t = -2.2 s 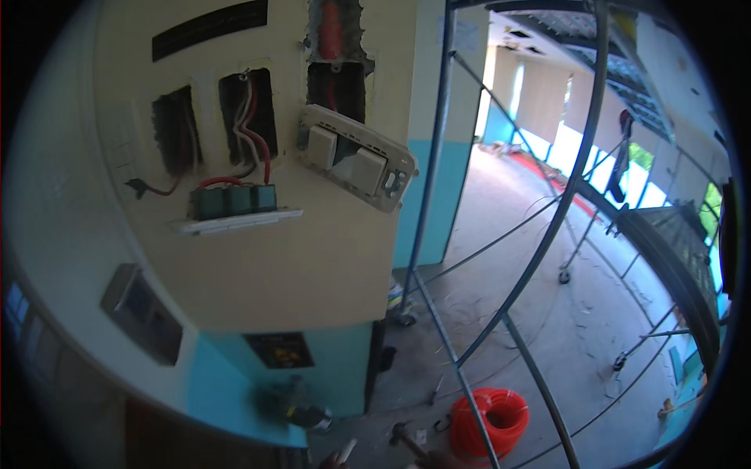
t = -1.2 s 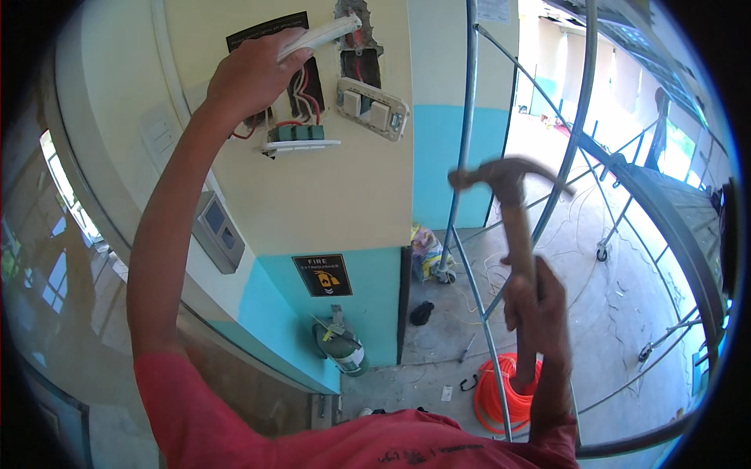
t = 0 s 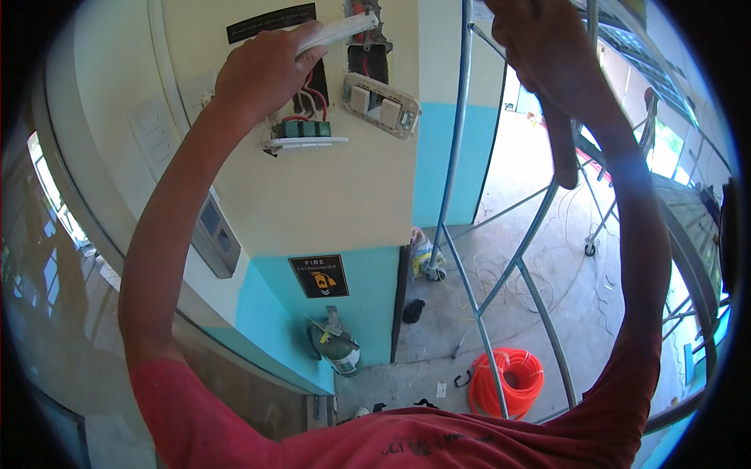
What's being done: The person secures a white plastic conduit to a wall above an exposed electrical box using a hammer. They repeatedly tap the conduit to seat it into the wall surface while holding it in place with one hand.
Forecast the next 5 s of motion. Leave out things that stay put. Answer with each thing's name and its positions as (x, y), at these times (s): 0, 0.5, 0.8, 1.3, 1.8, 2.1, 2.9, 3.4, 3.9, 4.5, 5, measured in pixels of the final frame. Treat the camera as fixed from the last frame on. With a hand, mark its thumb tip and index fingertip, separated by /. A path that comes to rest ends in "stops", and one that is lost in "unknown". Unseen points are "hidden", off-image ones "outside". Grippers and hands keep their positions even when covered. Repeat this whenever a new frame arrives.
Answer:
white plastic conduit piece: (326, 35) (327, 34) (329, 35) (308, 15) (319, 7) (323, 12) outside outside (262, 1) (322, 22) (319, 33)
wooden-handled claw hammer: (540, 41) (533, 31) (545, 51) (565, 74) (526, 25) (520, 27) (502, 23) (481, 28) (484, 43) (511, 258) (481, 321)
left hand: (323, 49)/(314, 26) (324, 48)/(315, 26) (327, 50)/(318, 27) (309, 26)/(291, 10) (318, 16)/(298, 3) (318, 25)/(299, 15) outside/(251, 0) outside outside (312, 34)/(300, 12) (312, 46)/(305, 25)
right hand: outside/(486, 10) outside outside/(492, 12) (533, 40)/(535, 56) outside outside outside (438, 1)/outside (441, 30)/(440, 16) (509, 257)/(505, 249) (480, 321)/(473, 316)

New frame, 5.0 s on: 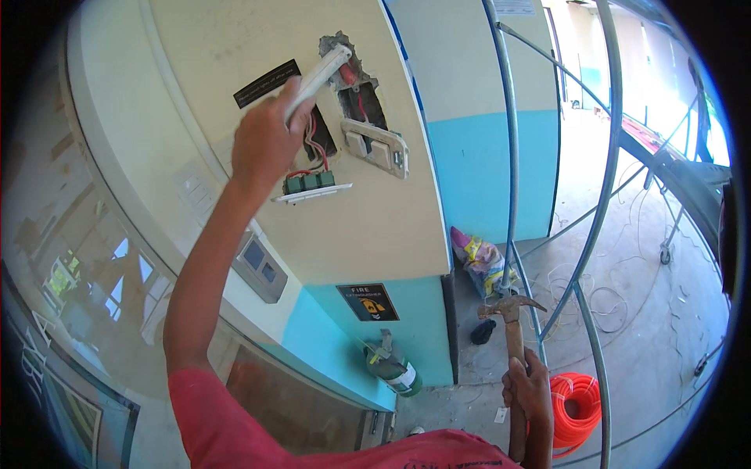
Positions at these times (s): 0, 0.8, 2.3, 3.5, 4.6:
white plastic conduit piece: (310, 84) (279, 75) (310, 43) (315, 59) (324, 52)
wooden-handled claw hammer: (516, 358) (519, 378) (470, 358) (421, 89) (445, 78)
left hand: (305, 100)/(295, 80) (286, 83)/(273, 71) (308, 53)/(308, 40) (321, 67)/(303, 55) (327, 69)/(309, 54)
right hand: (513, 359)/(511, 351) (515, 374)/(513, 367) (454, 371)/(463, 350) (401, 113)/(440, 129) (431, 102)/(451, 107)

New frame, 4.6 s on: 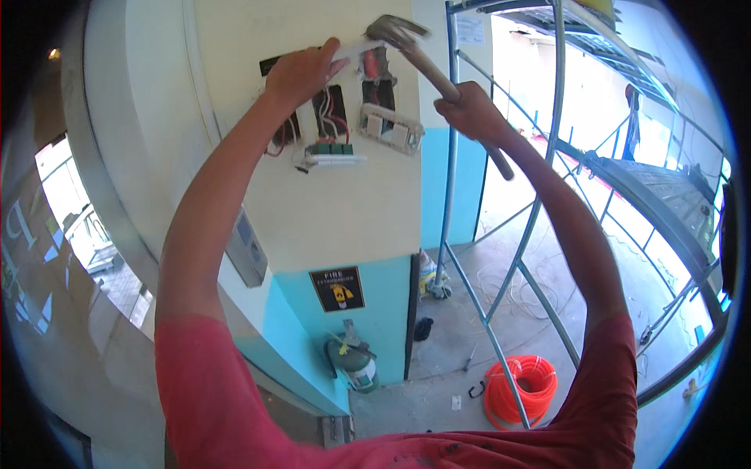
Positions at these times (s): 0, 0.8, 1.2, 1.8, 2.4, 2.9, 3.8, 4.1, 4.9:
white plastic conduit piece: (345, 50) (332, 57) (350, 48) (339, 55) (333, 59) (346, 56) (351, 56) (339, 59) (318, 56)
wooden-handled claw hammer: (447, 90) (517, 183) (510, 362) (513, 377) (526, 251) (455, 87) (503, 57) (506, 121) (536, 337)
left hand: (345, 65)/(330, 49) (321, 64)/(301, 54) (351, 56)/(314, 61) (345, 64)/(313, 84) (333, 68)/(305, 80) (347, 65)/(315, 78) (353, 64)/(322, 84) (350, 67)/(314, 86) (310, 67)/(283, 65)
right hand: (435, 105)/(445, 111) (494, 195)/(504, 207) (498, 365)/(502, 369) (504, 385)/(499, 381) (513, 263)/(514, 245) (428, 78)/(444, 80) (476, 40)/(476, 59) (482, 106)/(490, 135) (531, 333)/(527, 349)

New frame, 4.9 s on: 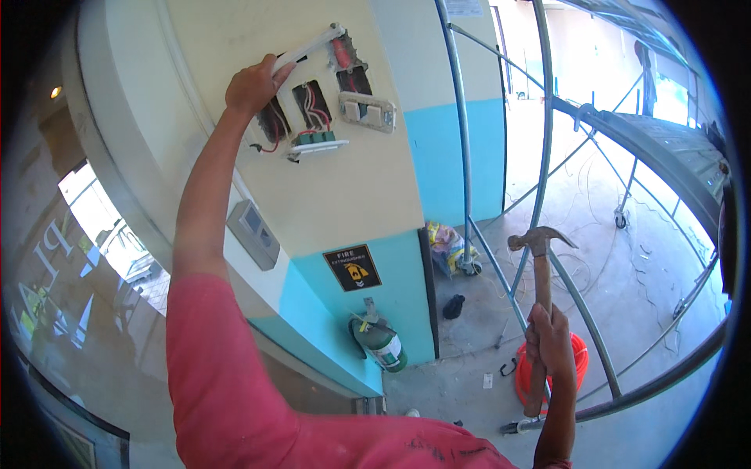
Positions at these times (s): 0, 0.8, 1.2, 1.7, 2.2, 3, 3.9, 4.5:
white plastic conduit piece: (299, 53) (314, 50) (305, 47) (310, 49) (313, 46) (306, 51) (295, 39) (310, 38)
wooden-handled claw hammer: (542, 307) (531, 304) (518, 293) (497, 93) (461, 22) (478, 64) (466, 159) (413, 45)
left hand: (293, 65)/(271, 67) (323, 50)/(304, 75) (307, 42)/(294, 56) (311, 47)/(299, 78) (319, 40)/(306, 75) (300, 48)/(286, 80) (297, 49)/(279, 63) (308, 52)/(289, 55)
right hand: (535, 302)/(533, 320) (526, 307)/(519, 320) (513, 296)/(508, 307) (478, 88)/(486, 110) outside/(427, 18) (448, 53)/(471, 82) (456, 167)/(467, 153) (402, 48)/(425, 71)

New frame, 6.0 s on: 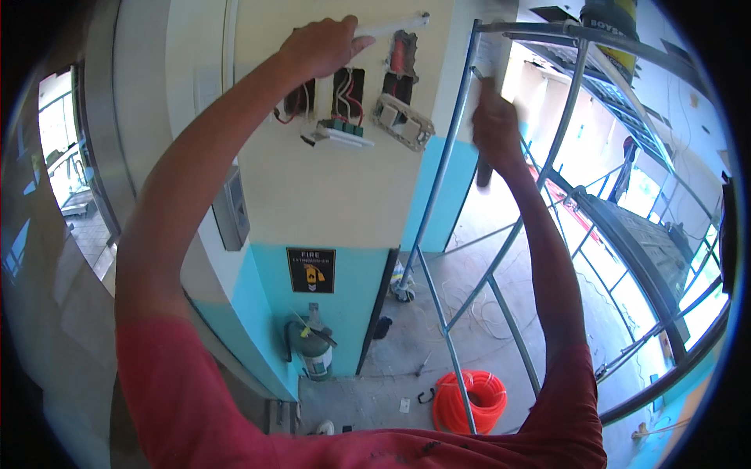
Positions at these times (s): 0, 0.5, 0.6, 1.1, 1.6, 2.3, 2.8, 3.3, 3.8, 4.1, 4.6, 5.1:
wooden-handled claw hammer: (488, 100) (567, 93) (468, 95) (468, 92) (590, 105) (585, 122) (499, 94) (491, 90) (476, 95) (615, 95) (625, 104) (586, 73)
left hand: (370, 39)/(342, 34) (368, 41)/(340, 37) (367, 40)/(339, 35) (366, 42)/(338, 34) (371, 40)/(338, 45) (375, 37)/(344, 42) (379, 40)/(347, 38) (376, 40)/(344, 38) (369, 49)/(342, 43) (371, 48)/(344, 43) (369, 49)/(340, 47) (370, 50)/(341, 50)
right hand: (491, 82)/(488, 102) (522, 92)/(507, 108) (465, 92)/(468, 122) (473, 85)/(474, 112) (587, 105)/(552, 140) (590, 138)/(545, 148) (491, 79)/(491, 119) (482, 74)/(480, 116) (467, 88)/(475, 126) (583, 83)/(540, 83) (583, 71)/(551, 82) (547, 66)/(517, 81)

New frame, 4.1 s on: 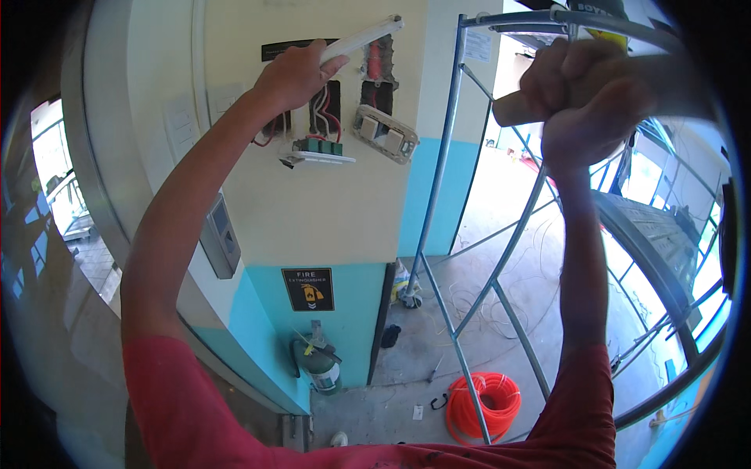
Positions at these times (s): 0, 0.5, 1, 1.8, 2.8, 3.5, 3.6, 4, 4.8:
white plastic conduit piece: (350, 43) (346, 46) (347, 47) (319, 32) (326, 43) (331, 46) (324, 49) (334, 46) (330, 48)
wooden-handled claw hammer: (610, 84) (622, 93) (574, 61) (536, 125) (593, 49) (455, 76) (461, 75) (503, 82) (468, 108)
left hand: (344, 58)/(317, 56) (343, 60)/(315, 60) (344, 61)/(315, 63) (321, 43)/(288, 54) (326, 60)/(300, 65) (327, 61)/(301, 63) (322, 63)/(297, 65) (330, 64)/(303, 69) (328, 57)/(308, 60)
right hand: (573, 73)/(524, 79) (571, 59)/(537, 76) (527, 59)/(498, 79) (532, 119)/(511, 150) (548, 32)/(517, 49) (453, 70)/(459, 90) (441, 73)/(457, 100) (467, 87)/(470, 93) (459, 108)/(469, 142)

